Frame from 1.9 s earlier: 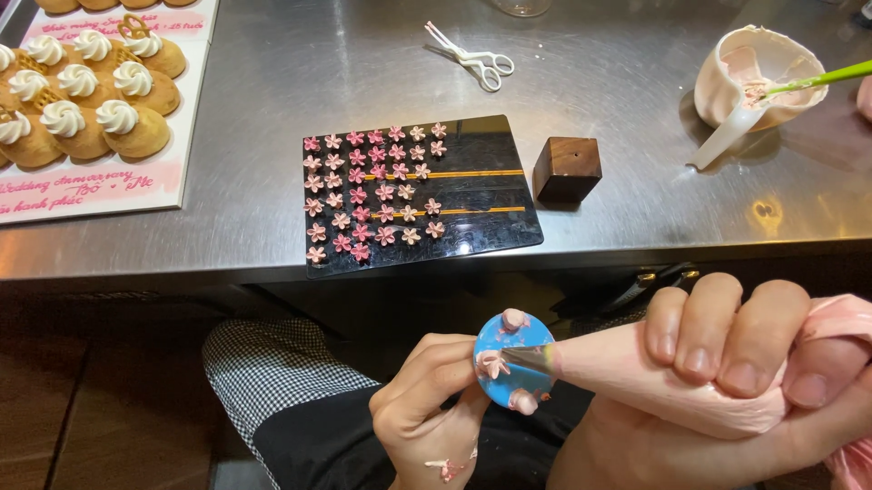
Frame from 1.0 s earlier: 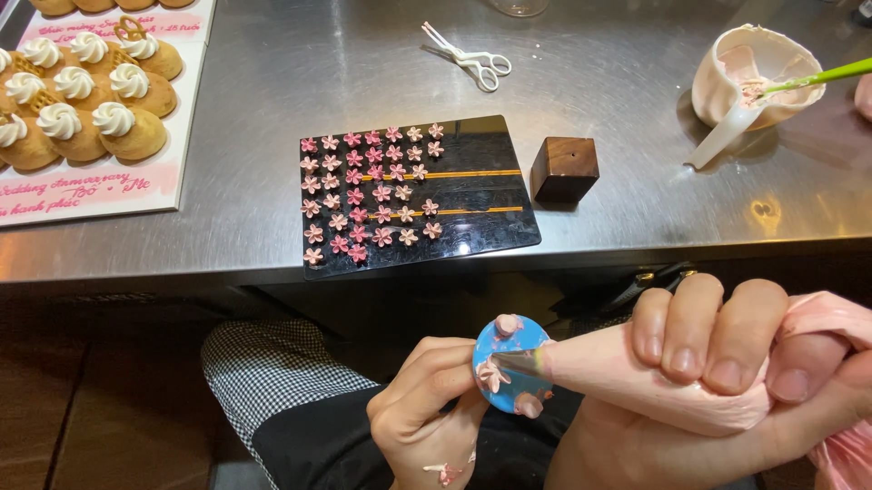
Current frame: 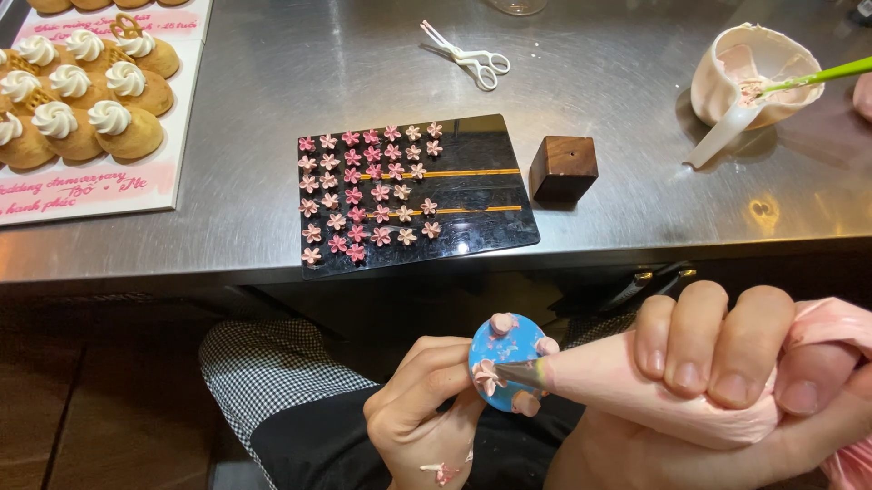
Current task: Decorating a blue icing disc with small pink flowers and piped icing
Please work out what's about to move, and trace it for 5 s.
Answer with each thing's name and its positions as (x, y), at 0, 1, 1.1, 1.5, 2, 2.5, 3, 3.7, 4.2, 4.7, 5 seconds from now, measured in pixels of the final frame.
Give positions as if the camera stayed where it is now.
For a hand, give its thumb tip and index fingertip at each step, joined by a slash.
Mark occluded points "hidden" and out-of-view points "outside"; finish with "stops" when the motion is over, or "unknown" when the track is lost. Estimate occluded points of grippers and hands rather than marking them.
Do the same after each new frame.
blue disc flower nail: (510, 362) (480, 335) (479, 335) (482, 337) (482, 340) (479, 340) (477, 340) (475, 341) (464, 329) stops
pink icing piping bag: (681, 382) (676, 376) (677, 377) (683, 375) (679, 373) (678, 374) (679, 376) (735, 413) (684, 363) (670, 360) (673, 360)
pale pink icing flower: (486, 376) (491, 369) (490, 369) (496, 371) (497, 374) (498, 374) (497, 374) (486, 378) (460, 290) (442, 295) (437, 300)
left hand: (512, 372)/(501, 374) (478, 340)/(463, 342) (481, 339)/(463, 344) (479, 343)/(461, 346) (479, 345)/(464, 352) (478, 344)/(463, 353) (473, 345)/(458, 354) (479, 351)/(456, 350) (453, 336)/(449, 341) (451, 335)/(454, 347) (454, 338)/(449, 338)
right hand: outside/(772, 415) outside/(770, 390) outside/(769, 404) outside/(776, 406) outside/(773, 394) outside/(766, 387) outside/(779, 384) outside/(862, 431) outside/(770, 390) (864, 368)/(753, 371) (867, 369)/(755, 388)

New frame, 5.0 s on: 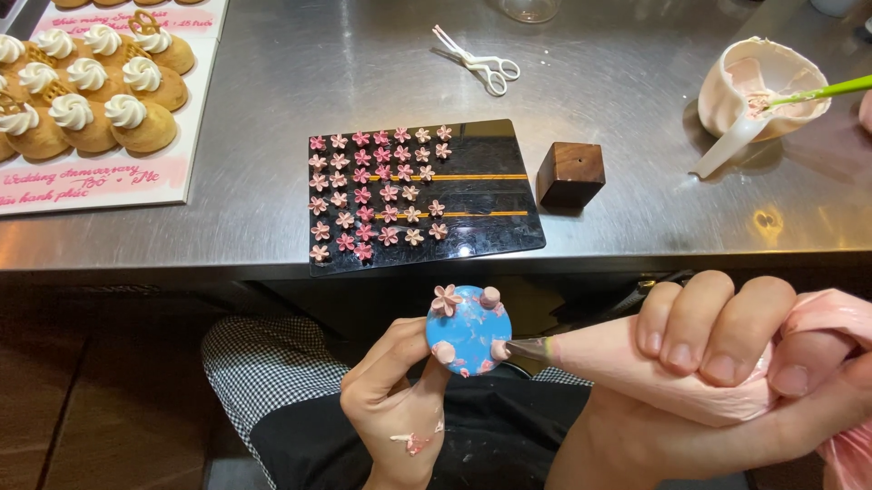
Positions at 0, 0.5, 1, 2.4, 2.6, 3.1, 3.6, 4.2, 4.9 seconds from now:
blue disc flower nail: (469, 329) (473, 334) (469, 335) (474, 351) (473, 350) (473, 351) (477, 354) (475, 352) (469, 351)
pink icing piping bag: (681, 363) (688, 361) (683, 360) (706, 347) (700, 350) (704, 349) (702, 349) (696, 348) (728, 380)
pale pink icing flower: (446, 299) (447, 305) (444, 308) (445, 371) (442, 369) (441, 368) (447, 371) (444, 369) (436, 370)
pale pink icing flower: (500, 350) (505, 352) (504, 349) (506, 333) (506, 333) (506, 334) (512, 336) (509, 333) (499, 334)
left hand: (462, 338)/(457, 338) (464, 340)/(461, 345) (465, 343)/(458, 340) (471, 353)/(461, 352) (465, 359)/(459, 352) (472, 358)/(460, 354) (479, 357)/(467, 356) (472, 361)/(460, 355) (465, 367)/(452, 355)
right hand: outside/(763, 393) outside/(764, 389) outside/(759, 387) outside/(782, 371) outside/(774, 374) outside/(781, 373) outside/(777, 371) outside/(770, 372) outside/(826, 400)

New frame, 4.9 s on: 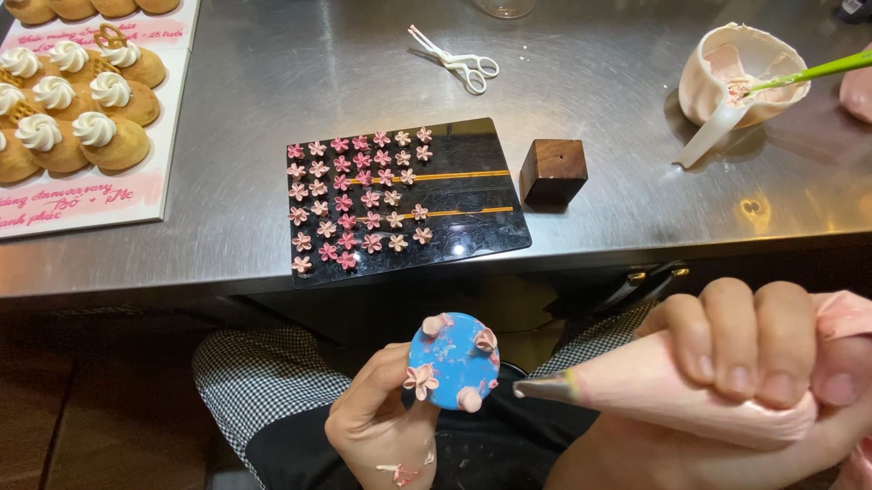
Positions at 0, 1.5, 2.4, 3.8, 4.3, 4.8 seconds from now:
blue disc flower nail: (454, 359) (484, 365) stops
pink icing piping bag: (708, 385) (678, 335) (674, 337) (678, 350) (641, 359) (644, 361)
pale pink icing flower: (421, 381) (492, 408) (500, 411) (529, 382) stops
pale pink icing flower: (484, 340) (487, 328) (493, 332) (466, 356) (465, 363) (467, 364)
left hand: (452, 375)/(436, 366) (480, 362)/(471, 373) (488, 365)/(482, 378) (488, 368)/(474, 375) (492, 372)/(471, 372) (494, 373)/(472, 374)
right hand: (865, 349)/(807, 403) (870, 351)/(744, 346) (863, 339)/(739, 350) (861, 326)/(757, 353) (827, 346)/(709, 363) (831, 347)/(710, 364)

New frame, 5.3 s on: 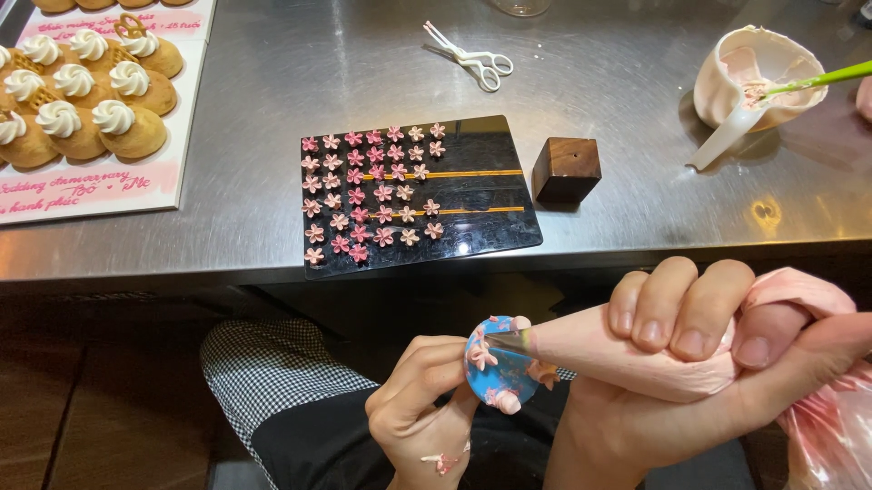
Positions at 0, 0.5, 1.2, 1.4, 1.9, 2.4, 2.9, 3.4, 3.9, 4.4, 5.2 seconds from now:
blue disc flower nail: (501, 362) (501, 364) (500, 362) (500, 360) (488, 339) (481, 335) (478, 333) stops
pink icing piping bag: (664, 351) (659, 352) (662, 357) (666, 366) (703, 351) (662, 373) (652, 374) (660, 374) (651, 371) (650, 373) (664, 385)
pale pink icing flower: (542, 373) (542, 375) (541, 376) (536, 370) (524, 356) (478, 364) stops
pale pink icing flower: (481, 355) (481, 357) (478, 358) (475, 360) (463, 324) (504, 303) (496, 300) (495, 301) (492, 300) (488, 299) (484, 298)
left hand: (501, 362)/(485, 368) (506, 369)/(486, 369) (497, 359)/(484, 371) (510, 369)/(486, 369) (479, 344)/(476, 355) (479, 344)/(467, 346) (474, 345)/(463, 348) (474, 347)/(463, 353) (473, 347)/(462, 353) (472, 346)/(459, 355) (467, 345)/(455, 355)
right hand: (853, 345)/(725, 359) (856, 345)/(716, 365) (859, 350)/(728, 364) (869, 350)/(743, 377) outside/(790, 363) (863, 385)/(741, 388) (837, 370)/(731, 389) (845, 373)/(738, 395) (841, 380)/(729, 387) (842, 383)/(726, 389) (845, 368)/(766, 413)

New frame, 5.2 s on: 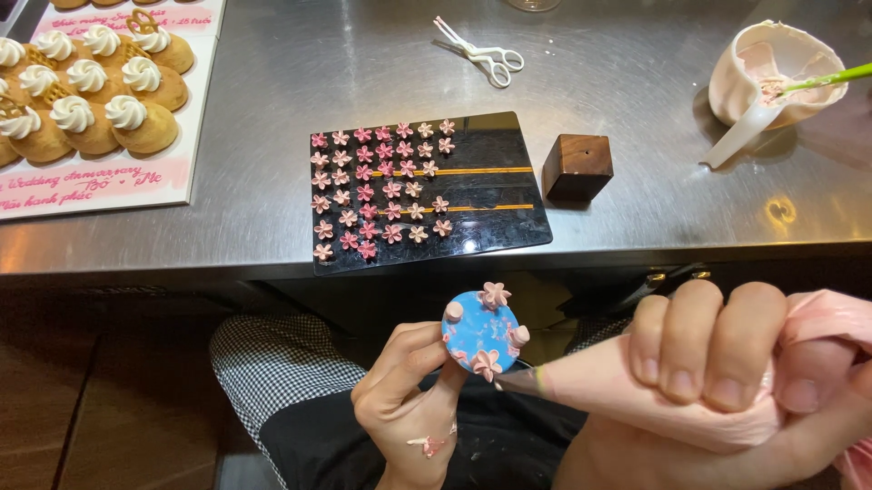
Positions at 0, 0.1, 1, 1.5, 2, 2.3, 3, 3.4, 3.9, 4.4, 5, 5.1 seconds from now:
blue disc flower nail: (481, 331) (477, 328) (316, 160) (364, 178) (347, 196) (336, 196) (341, 205) (351, 208) (295, 243) (279, 261) (294, 263) (295, 261)
pink icing piping bag: (677, 385) (731, 391) (639, 52) (618, 54) stops
white flower lifter scissors: (476, 53) (476, 53) (476, 53) (466, 49) (552, 34) (454, 252) (369, 200) (372, 197) (457, 125) (468, 134) (467, 127) (470, 125)
pale pink icing flower: (486, 363) (476, 360) (288, 155) (326, 168) (329, 219) (336, 225) (349, 233) (348, 230) (430, 158) (444, 175) stops
pale pink icing flower: (493, 295) (493, 294) (332, 153) (374, 160) (327, 139) (310, 141) (313, 150) (329, 157) (298, 198) (284, 223) (300, 227) (301, 224)
left hand: (476, 342)/(464, 352) (471, 339)/(463, 347) (303, 183)/(300, 155) (356, 202)/(349, 175) (343, 219)/(330, 203) (334, 211)/(320, 207) (338, 220)/(319, 210) (348, 223)/(332, 217) (308, 254)/(282, 250) (280, 266)/(272, 252) (305, 275)/(277, 262) (311, 276)/(280, 262)
right hand: (868, 369)/(785, 415) (858, 350)/(842, 410) (597, 61)/(600, 61) (514, 65)/(510, 43) (609, 83)/(606, 62) (568, 280)/(539, 226) (504, 243)/(475, 194) (498, 237)/(471, 193) (569, 166)/(539, 129) (539, 152)/(520, 137) (540, 153)/(518, 132) (545, 150)/(521, 128)

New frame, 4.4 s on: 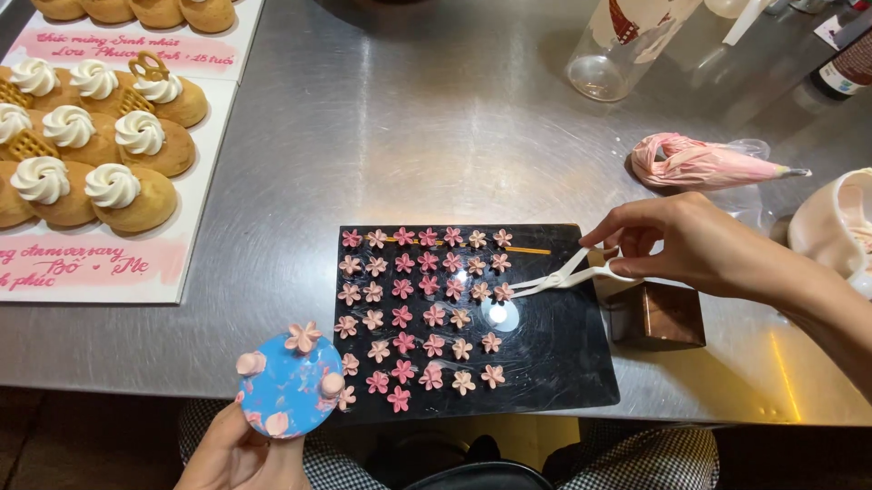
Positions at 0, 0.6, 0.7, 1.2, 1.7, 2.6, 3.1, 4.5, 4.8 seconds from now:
blue disc flower nail: (290, 384) (308, 386) (311, 385) (382, 399) (424, 391) (377, 403) (250, 406) (403, 370) (610, 374)
white flower lifter scissors: (560, 279) (564, 276) (567, 273) (672, 243) (510, 431) (588, 371) (572, 296) (596, 143) (561, 138)
pale pink icing flower: (302, 336) (320, 340) (322, 339) (365, 357) (396, 390) (507, 358) (508, 317) stops
left hand: (292, 393)/(283, 368) (321, 402)/(288, 384) (328, 405)/(292, 387) (384, 410)/(360, 399) (420, 394)/(403, 402) (376, 420)/(374, 391) (233, 415)/(216, 409) (367, 388)/(370, 358) (608, 395)/(602, 373)
right hand: (611, 271)/(589, 248) (614, 275)/(589, 245) (620, 272)/(592, 240) (762, 247)/(717, 182) (618, 380)/(582, 317) (675, 359)/(640, 299) (622, 286)/(596, 260) (636, 152)/(635, 131) (575, 159)/(590, 126)

